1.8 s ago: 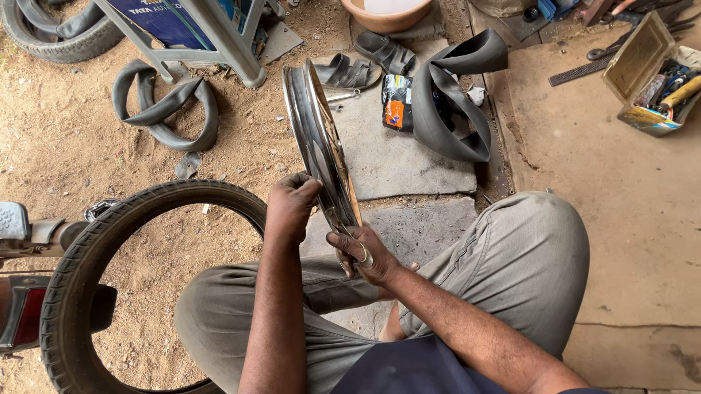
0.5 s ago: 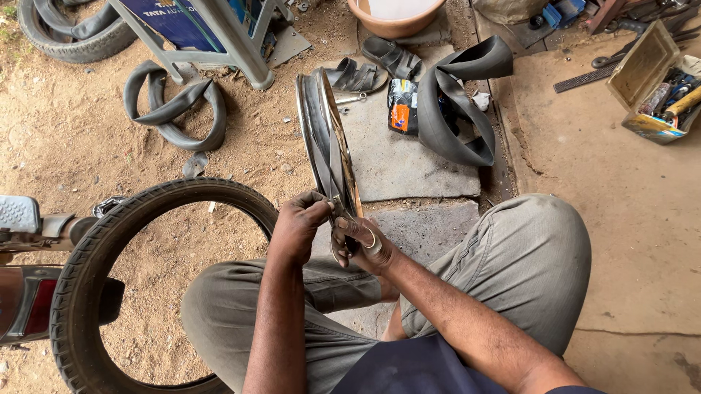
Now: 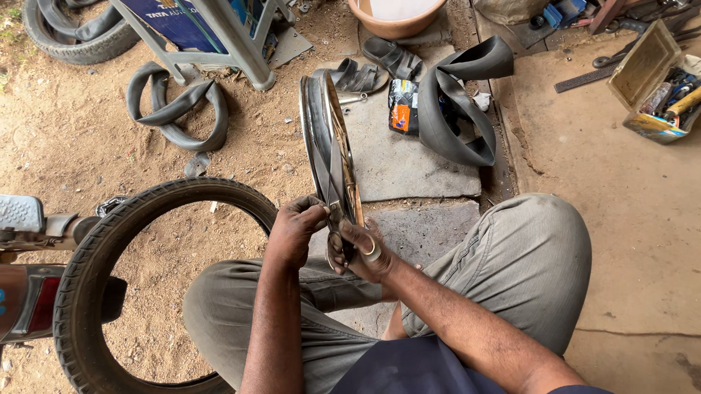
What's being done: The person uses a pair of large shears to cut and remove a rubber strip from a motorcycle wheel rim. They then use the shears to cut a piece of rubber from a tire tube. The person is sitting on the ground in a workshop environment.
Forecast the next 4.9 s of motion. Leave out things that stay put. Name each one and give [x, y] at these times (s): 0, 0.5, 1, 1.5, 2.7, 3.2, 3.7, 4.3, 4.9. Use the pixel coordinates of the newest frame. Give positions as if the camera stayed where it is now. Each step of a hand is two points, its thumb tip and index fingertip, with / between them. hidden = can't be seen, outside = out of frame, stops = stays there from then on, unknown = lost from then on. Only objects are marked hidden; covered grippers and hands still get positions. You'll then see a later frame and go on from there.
spoked motorcycle wheel rim: [330, 156] [327, 157] [328, 159] [331, 160] [328, 166] [331, 169] [329, 168] [329, 172] [327, 174]
thin black rubber strip: [328, 208] [326, 208] [327, 191] [325, 196] [320, 217] [322, 221] [318, 223] [321, 229] [325, 197]
left hand: [326, 208]/[327, 212] [326, 206]/[328, 211] [325, 190]/[323, 201] [324, 193]/[323, 200] [318, 212]/[319, 217] [318, 218]/[323, 223] [314, 217]/[318, 222] [319, 231]/[327, 225] [330, 194]/[316, 203]
right hand: [347, 223]/[344, 244] [348, 219]/[344, 242] [339, 233]/[342, 254] [343, 226]/[334, 251] [335, 233]/[341, 254] [330, 233]/[333, 250] [329, 231]/[335, 248] [331, 226]/[335, 246] [332, 236]/[338, 256]

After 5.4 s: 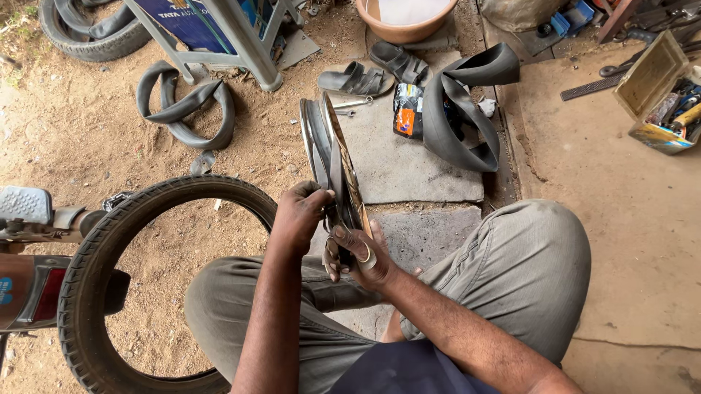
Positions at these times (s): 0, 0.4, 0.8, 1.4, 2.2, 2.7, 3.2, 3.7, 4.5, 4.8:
large metal shears: [333, 211] [325, 200] [322, 202] [331, 208] [335, 214] [337, 222] [343, 214] [330, 238] [353, 247] [381, 282]
spoked motorcycle wheel rim: [333, 173] [315, 173] [320, 170] [318, 185] [310, 180] [317, 185] [315, 186] [321, 192] [337, 193] [337, 187]
thin black rubber strip: [328, 201] hidden hidden hidden hidden hidden hidden hidden [334, 235] [334, 236]
left hand: [331, 191]/[333, 195] [325, 173]/[325, 178] [335, 157]/[337, 169] [341, 180]/[332, 185] [334, 191]/[327, 195] [329, 191]/[321, 185] [336, 202]/[325, 195] [330, 210]/[326, 210] [334, 224]/[334, 226] [333, 226]/[329, 228]
right hand: [343, 228]/[342, 255] [338, 211]/[335, 234] [343, 201]/[342, 229] [342, 225]/[341, 248] [336, 232]/[339, 251] [340, 236]/[335, 254] [346, 237]/[344, 258] [342, 254]/[339, 273] [365, 272]/[363, 294] [406, 301]/[409, 330]

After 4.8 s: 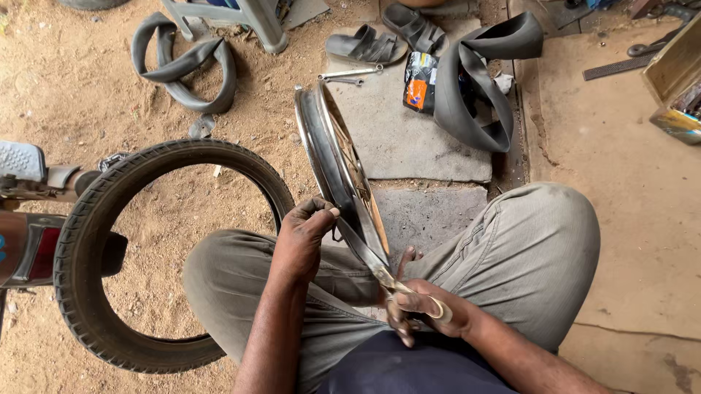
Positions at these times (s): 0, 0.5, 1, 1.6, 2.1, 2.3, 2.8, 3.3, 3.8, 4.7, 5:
large metal shears: [381, 274] [362, 255] [350, 234] [346, 236] [345, 239] [345, 238] [340, 231] [338, 219] [338, 213] [332, 200] [332, 190]
spoked motorcycle wheel rim: [341, 170] [344, 171] [348, 168] [349, 166] [351, 166] [350, 167] [351, 168] [354, 169] [361, 171] stops
thin black rubber strip: [334, 222] [334, 225] [333, 221] [331, 225] [330, 225] [329, 223] [326, 223] [325, 221] [326, 221] [320, 228] [319, 230]
left hand: [334, 211]/[329, 213] [331, 213]/[328, 210] [331, 218]/[329, 213] [327, 226]/[327, 217] [325, 227]/[323, 220] [323, 226]/[320, 220] [322, 226]/[320, 220] [322, 226]/[321, 219] [319, 230]/[319, 223] [314, 236]/[317, 215] [317, 240]/[319, 202]
right hand: [405, 296]/[406, 323] [386, 273]/[372, 292] [375, 240]/[357, 275] [363, 249]/[345, 279] [363, 250]/[357, 283] [367, 248]/[350, 277] [360, 244]/[355, 277] [358, 228]/[350, 262] [363, 215]/[344, 253] [353, 204]/[342, 241] [354, 192]/[338, 229]

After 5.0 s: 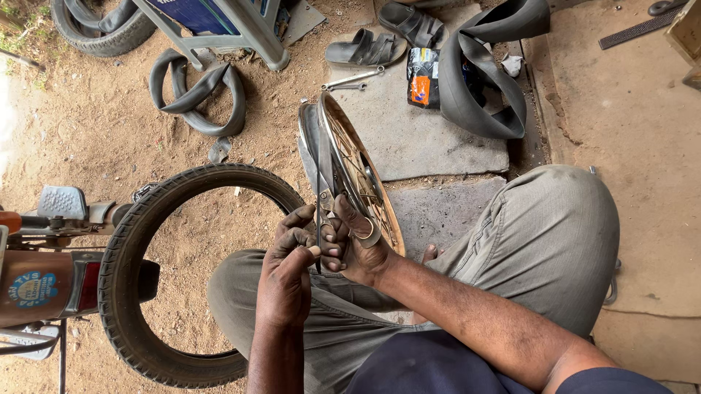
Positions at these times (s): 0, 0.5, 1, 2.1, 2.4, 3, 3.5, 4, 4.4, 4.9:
large metal shears: [325, 200] [324, 188] [323, 179] [329, 179] [316, 198] [345, 190] [338, 198] [337, 201] [337, 202] [334, 207]
spoked motorcycle wheel rim: [349, 178] [350, 174] [347, 174] [336, 164] [352, 180] [355, 164] [335, 151] [326, 152] [325, 159] [322, 158]
thin black rubber strip: [318, 241] [315, 239] [311, 240] hidden hidden hidden hidden hidden [308, 145] [325, 174]
left hand: [315, 251]/[315, 213] [314, 252]/[315, 220] [306, 254]/[310, 242] [296, 213]/[303, 213] [301, 124]/[325, 135] [323, 111]/[346, 117] [312, 117]/[335, 124] [302, 122]/[322, 125] [308, 138]/[322, 145] [324, 166]/[328, 163]
right hand: [347, 199]/[337, 237] [344, 180]/[327, 224] [338, 173]/[327, 219] [342, 187]/[342, 201] [344, 176]/[349, 212] [368, 181]/[367, 215] [358, 197]/[363, 228] [352, 202]/[361, 228] [353, 199]/[360, 225] [349, 206]/[352, 225]

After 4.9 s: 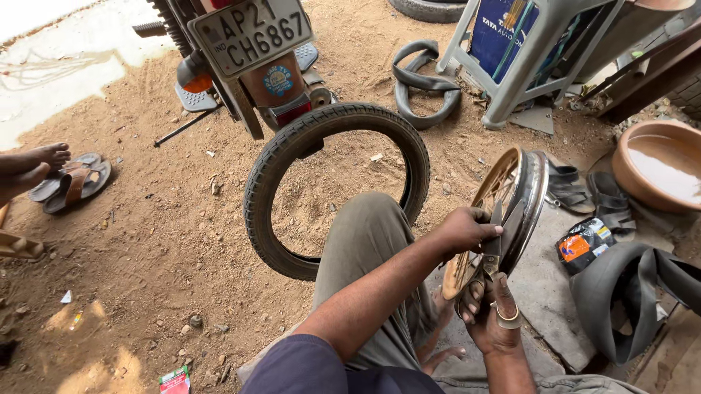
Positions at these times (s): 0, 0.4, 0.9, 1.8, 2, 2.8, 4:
large metal shears: [490, 263] [483, 265] [493, 281] [503, 275] [500, 274] [504, 271] [496, 258]
spoked motorcycle wheel rim: [499, 224] [502, 228] [525, 238] [555, 235] [556, 236] [563, 240] [573, 245]
thin black rubber strip: [487, 234] [481, 239] [471, 246] [496, 251] [495, 249] [501, 243] [503, 239]
left hand: [499, 231]/[495, 231] [493, 230]/[485, 231] [500, 243]/[486, 246] [495, 250]/[489, 254] [493, 249]/[488, 252] [495, 243]/[491, 246] [495, 240]/[491, 243]
right hand: [505, 276]/[481, 285] [493, 279]/[468, 294] [513, 304]/[469, 313] [535, 298]/[480, 307] [534, 298]/[481, 301] [529, 296]/[486, 286] [507, 273]/[478, 287]

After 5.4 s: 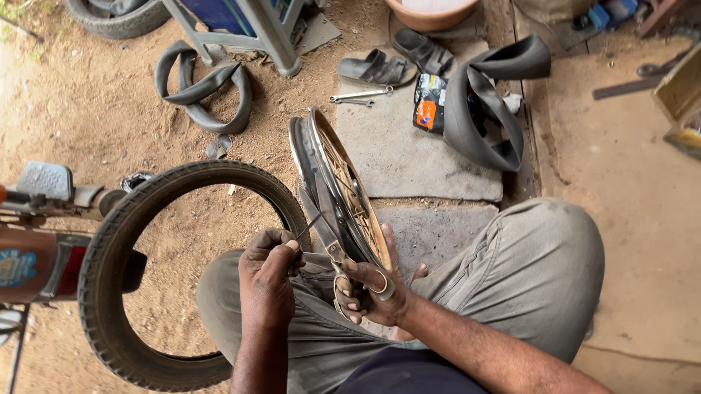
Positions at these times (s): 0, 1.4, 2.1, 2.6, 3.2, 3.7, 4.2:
large metal shears: [335, 251] [342, 191] [344, 192] [351, 190] [374, 224] [383, 266] [358, 267]
spoked motorcycle wheel rim: [340, 192] [312, 186] [322, 181] [318, 184] [330, 187] [325, 191] [333, 195]
thin black rubber strip: [303, 231] [333, 239] [332, 202] [325, 196] [324, 194] [316, 193] hidden
left hand: [290, 243]/[294, 246] [336, 244]/[338, 249] [331, 199]/[328, 210] [328, 192]/[324, 197] [327, 191]/[331, 192] [319, 193]/[326, 190] [321, 195]/[321, 189]
right hand: [353, 259]/[353, 292] [337, 219]/[338, 227] [337, 227]/[340, 232] [342, 226]/[344, 230] [369, 262]/[380, 268] [388, 289]/[400, 302] [368, 284]/[373, 301]

